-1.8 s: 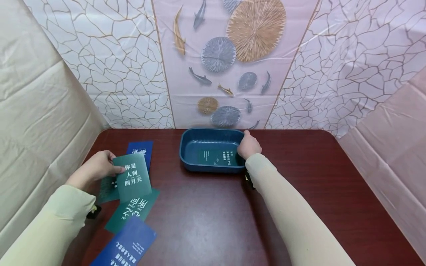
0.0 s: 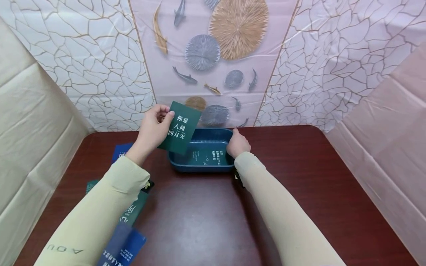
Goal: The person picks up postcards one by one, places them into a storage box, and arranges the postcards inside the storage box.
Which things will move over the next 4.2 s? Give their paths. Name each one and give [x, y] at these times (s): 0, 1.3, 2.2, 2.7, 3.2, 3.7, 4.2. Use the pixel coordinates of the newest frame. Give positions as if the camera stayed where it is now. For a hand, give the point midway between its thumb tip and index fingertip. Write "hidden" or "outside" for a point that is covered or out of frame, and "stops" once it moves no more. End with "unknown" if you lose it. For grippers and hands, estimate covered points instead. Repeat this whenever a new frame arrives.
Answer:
green postcard with three text rows (你是人间四月天): [180, 128] [197, 145] [203, 150] [207, 153] [209, 156] stops
left hand: [178, 113] [198, 135] [202, 144] [204, 148] [209, 150] [210, 152] [205, 144]

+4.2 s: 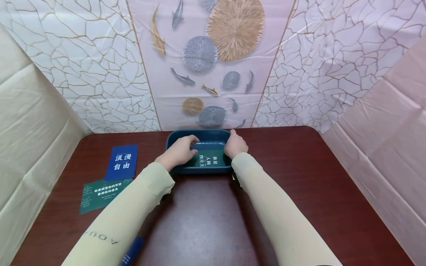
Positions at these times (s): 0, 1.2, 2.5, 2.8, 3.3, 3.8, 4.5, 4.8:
blue postcard with four large characters (浪漫自由): [122, 162] [122, 162] [126, 160] [126, 160] [125, 160] [124, 160] [127, 157] [130, 152]
left hand: [203, 145] [126, 161] [130, 168] [130, 168] [128, 166] [121, 159] [124, 154] [126, 146]

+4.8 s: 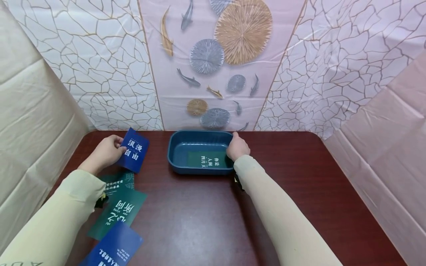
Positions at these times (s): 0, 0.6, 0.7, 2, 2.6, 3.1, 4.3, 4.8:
blue postcard with four large characters (浪漫自由): [133, 150] [142, 134] [144, 131] [190, 138] [196, 146] [200, 150] [208, 159] [208, 160]
left hand: [129, 144] [136, 130] [138, 128] [185, 136] [193, 143] [198, 145] [208, 153] [208, 155]

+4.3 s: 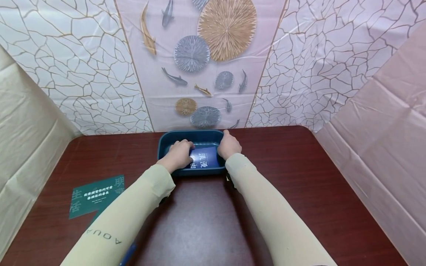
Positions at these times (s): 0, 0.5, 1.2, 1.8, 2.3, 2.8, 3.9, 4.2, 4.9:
green postcard with two lines of small text: [97, 195] [97, 195] [97, 195] [97, 195] [97, 195] [96, 194] [95, 197] [93, 198] [85, 202]
left hand: [199, 153] [200, 154] [189, 145] [127, 165] [104, 189] [102, 190] stops

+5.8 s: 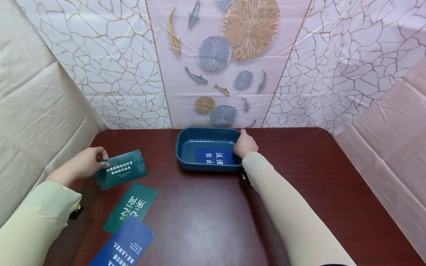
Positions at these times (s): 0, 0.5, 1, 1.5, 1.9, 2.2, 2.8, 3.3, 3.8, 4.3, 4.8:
green postcard with two lines of small text: [120, 169] [128, 156] [147, 132] [183, 131] [195, 132] [203, 138] [208, 147] [209, 147] [213, 152] [213, 155] [214, 157]
left hand: [115, 163] [123, 152] [138, 133] [173, 130] [188, 132] [198, 136] [204, 143] [205, 143] [209, 147] [209, 149] [211, 151]

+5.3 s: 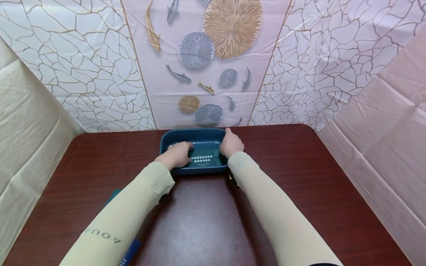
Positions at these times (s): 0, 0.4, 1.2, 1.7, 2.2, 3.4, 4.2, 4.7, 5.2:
green postcard with large calligraphy (心之所向): [114, 195] [114, 195] [114, 195] [114, 195] [114, 217] [114, 216] [114, 207] [115, 192] [132, 159]
left hand: [198, 153] [195, 149] [141, 184] [125, 200] [124, 200] [121, 205] [121, 191] [126, 174] [137, 150]

